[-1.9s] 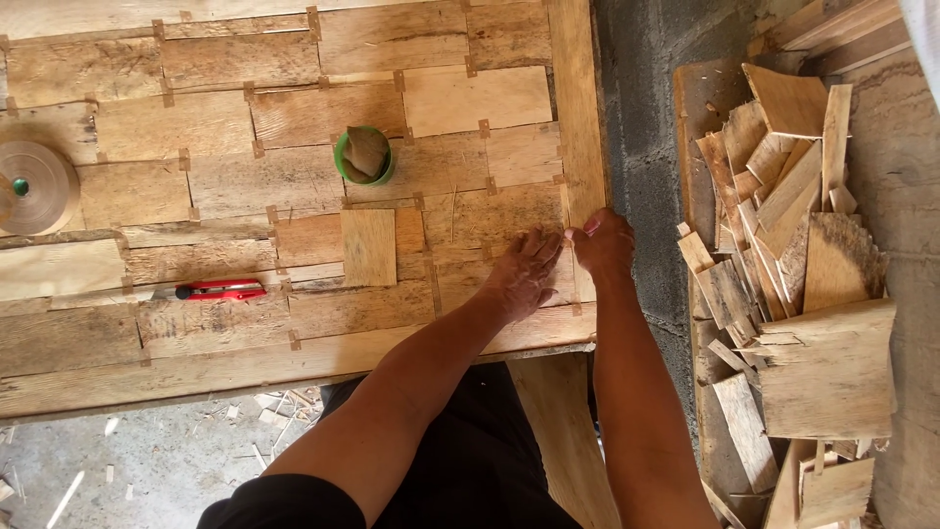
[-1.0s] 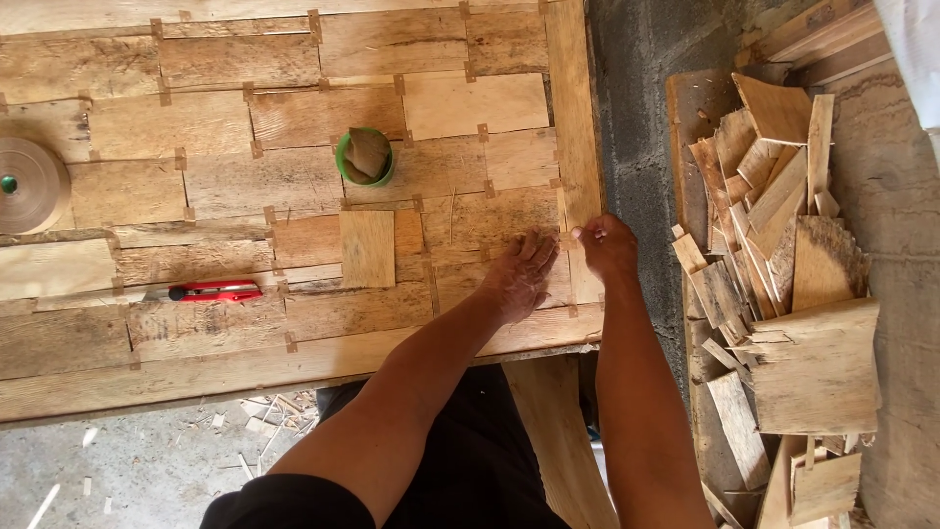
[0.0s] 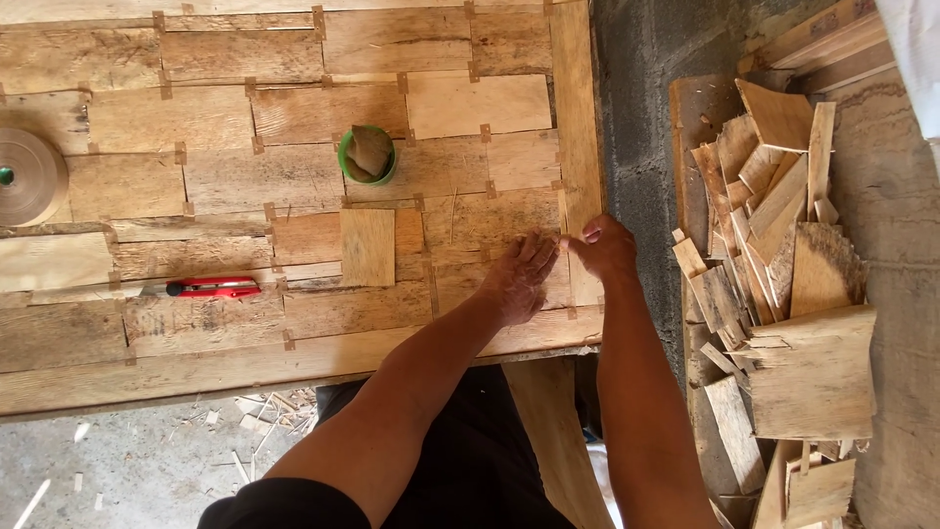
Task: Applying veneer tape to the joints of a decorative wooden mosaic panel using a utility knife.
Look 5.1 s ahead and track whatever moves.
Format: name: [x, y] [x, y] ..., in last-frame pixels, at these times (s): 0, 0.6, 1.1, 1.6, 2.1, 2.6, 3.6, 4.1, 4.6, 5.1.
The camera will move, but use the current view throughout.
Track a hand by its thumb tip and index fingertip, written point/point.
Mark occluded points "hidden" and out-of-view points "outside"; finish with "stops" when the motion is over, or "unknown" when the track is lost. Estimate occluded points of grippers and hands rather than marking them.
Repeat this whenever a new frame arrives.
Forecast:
left hand: [545, 296]/[556, 248] [544, 298]/[556, 250] [544, 297]/[558, 250] [544, 296]/[558, 247] [543, 297]/[558, 248] [549, 298]/[567, 245] [547, 283]/[547, 240] [552, 288]/[558, 234] [552, 282]/[563, 228] [547, 282]/[554, 231]

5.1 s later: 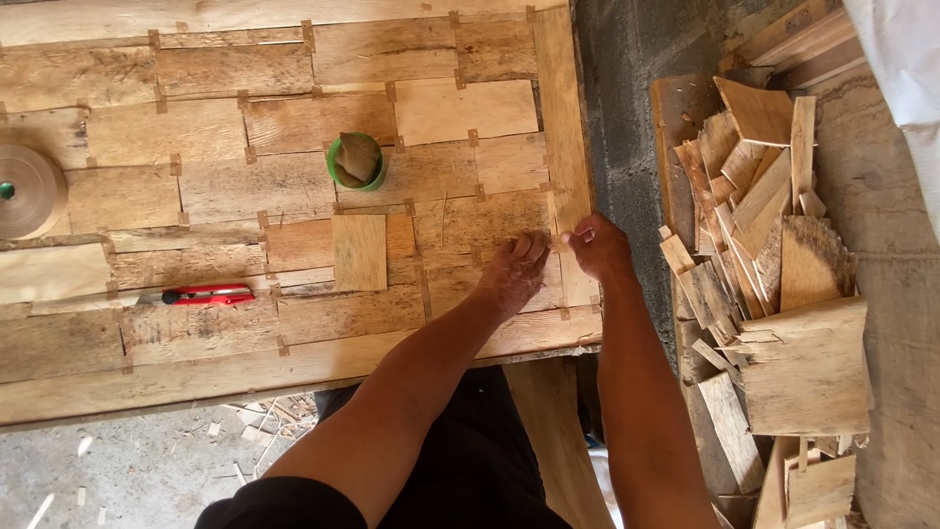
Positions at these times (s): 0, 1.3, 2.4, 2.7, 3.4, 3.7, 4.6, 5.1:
red utility knife: [203, 295] [203, 295] [203, 295] [203, 295] [185, 303] [187, 307] [396, 318] [562, 423]
thin wood sliver: [444, 223] [440, 233] [450, 408] hidden hidden hidden hidden hidden
left hand: [539, 286]/[545, 235] [331, 366]/[308, 337] [316, 305]/[314, 274] [333, 299]/[329, 250] [213, 323]/[226, 309] [203, 315]/[211, 297] [327, 434]/[343, 426] [319, 292]/[277, 240]
right hand: [564, 237]/[579, 236] [440, 239]/[448, 226] [471, 413]/[475, 407] [459, 406]/[468, 402] [403, 376]/[412, 366] [388, 376]/[398, 367] [369, 360]/[366, 345] [556, 413]/[551, 420]

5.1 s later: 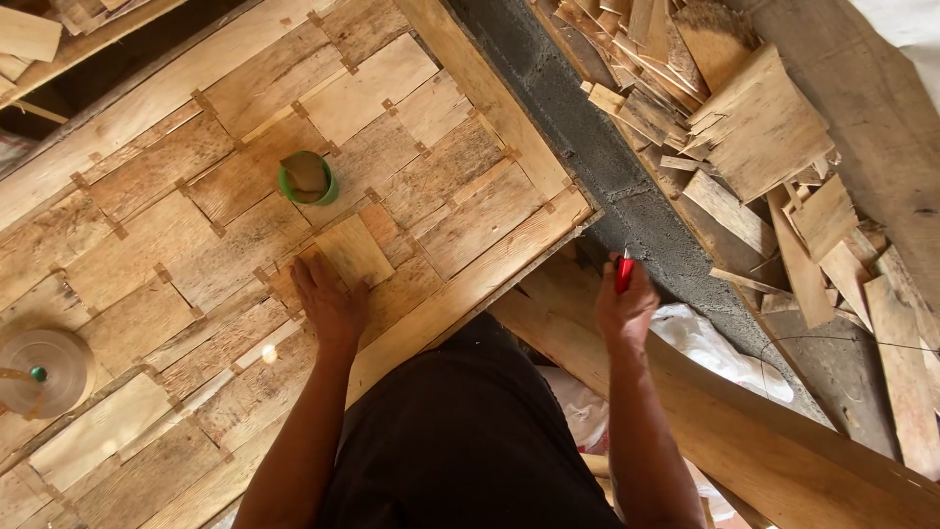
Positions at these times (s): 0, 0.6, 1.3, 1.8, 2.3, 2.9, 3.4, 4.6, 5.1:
red utility knife: [624, 273] [659, 181] [655, 182] [566, 229] [467, 272] [769, 302] [781, 243] [810, 183] [785, 190]
small rectangular veneer piece: [355, 254] [355, 254] [355, 254] [354, 252] [418, 260] [773, 244] [830, 262] stops
large ragged veneer sheet: [761, 126] [761, 126] [761, 126] [761, 126] [761, 126] [761, 126] [761, 126] [789, 101] [779, 103]
left hand: [370, 279]/[313, 253] [372, 277]/[314, 248] [374, 279]/[326, 248] [369, 281]/[318, 246] [413, 280]/[408, 276] [417, 297]/[412, 288] [414, 306]/[409, 298] stops
right hand: [615, 260]/[614, 268] [664, 178]/[668, 165] [663, 167]/[659, 158] [575, 217]/[568, 218] [452, 280]/[454, 250] [757, 273]/[772, 271] [737, 233]/[765, 238] [792, 175]/[811, 184] [765, 203]/[810, 197]

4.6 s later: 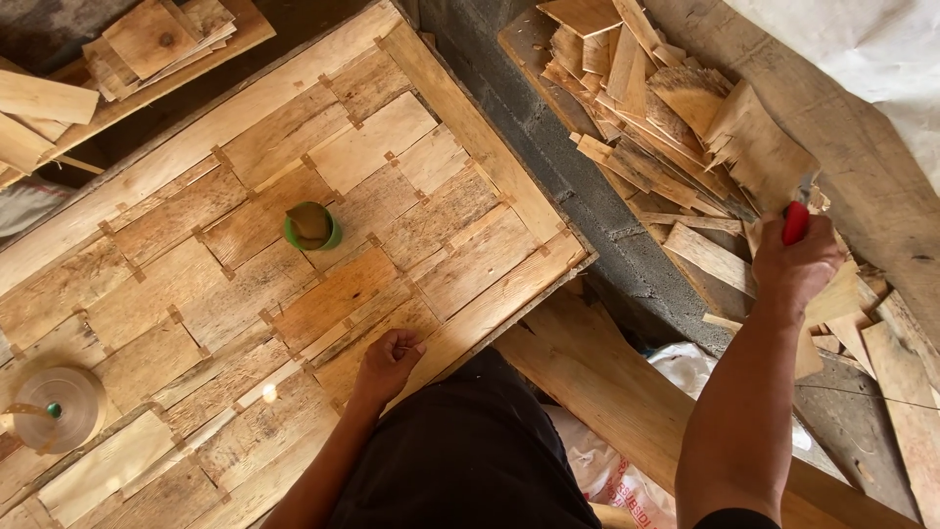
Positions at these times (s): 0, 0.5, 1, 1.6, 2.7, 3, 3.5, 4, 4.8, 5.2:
red utility knife: [796, 220] [774, 226] [838, 233] [804, 284] [494, 310] [477, 322] [464, 324] [440, 294] [387, 284] [390, 282]
long narrow veneer strip: hidden hidden [776, 192] [715, 245] [444, 294] [439, 314] [429, 318] [422, 310] stops
left hand: [423, 345]/[415, 337] [421, 347]/[413, 339] [423, 348]/[414, 340] [433, 341]/[424, 333] [420, 277]/[414, 270] [415, 294]/[411, 289] [405, 302]/[396, 302] [403, 318]/[393, 295] [396, 320]/[394, 291] [395, 322]/[393, 293]
right hand: [778, 214]/[797, 222] [756, 240]/[798, 233] [856, 234]/[850, 248] [776, 292]/[775, 288] [476, 324]/[478, 321] [464, 335]/[466, 330] [454, 338]/[467, 334] [436, 303]/[439, 288] [392, 293]/[379, 268] [397, 290]/[383, 267]

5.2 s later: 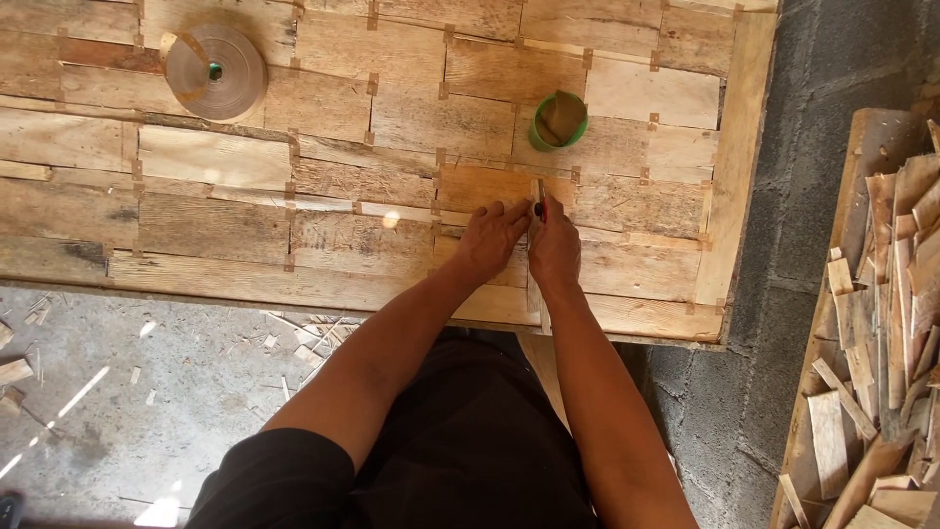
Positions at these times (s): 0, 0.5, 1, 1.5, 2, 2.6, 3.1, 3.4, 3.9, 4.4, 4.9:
red utility knife: [540, 210] [538, 208] [536, 219] [535, 243] [534, 267] [538, 281] [555, 306] [566, 294] [565, 292] [560, 297] [542, 300]
long narrow veneer strip: [533, 251] [532, 250] [529, 251] [530, 251] [536, 251] [536, 253] [542, 252] [536, 266] [536, 279] [530, 283] [517, 291]
left hand: [504, 242]/[525, 218] [503, 242]/[524, 215] [504, 242]/[524, 215] [508, 244]/[524, 216] [510, 247]/[525, 219] [523, 231]/[520, 201] [525, 238]/[529, 237] [525, 248]/[525, 248] [525, 263]/[520, 268] [517, 266]/[514, 266] [512, 276]/[492, 281]
right hand: [540, 222]/[546, 192] [542, 219]/[547, 194] [542, 233]/[546, 206] [540, 262]/[545, 231] [538, 287]/[544, 258] [541, 299]/[549, 270] [545, 305]/[564, 280] [544, 292]/[573, 270] [536, 302]/[544, 292] [525, 301]/[532, 300] [507, 303]/[517, 305]

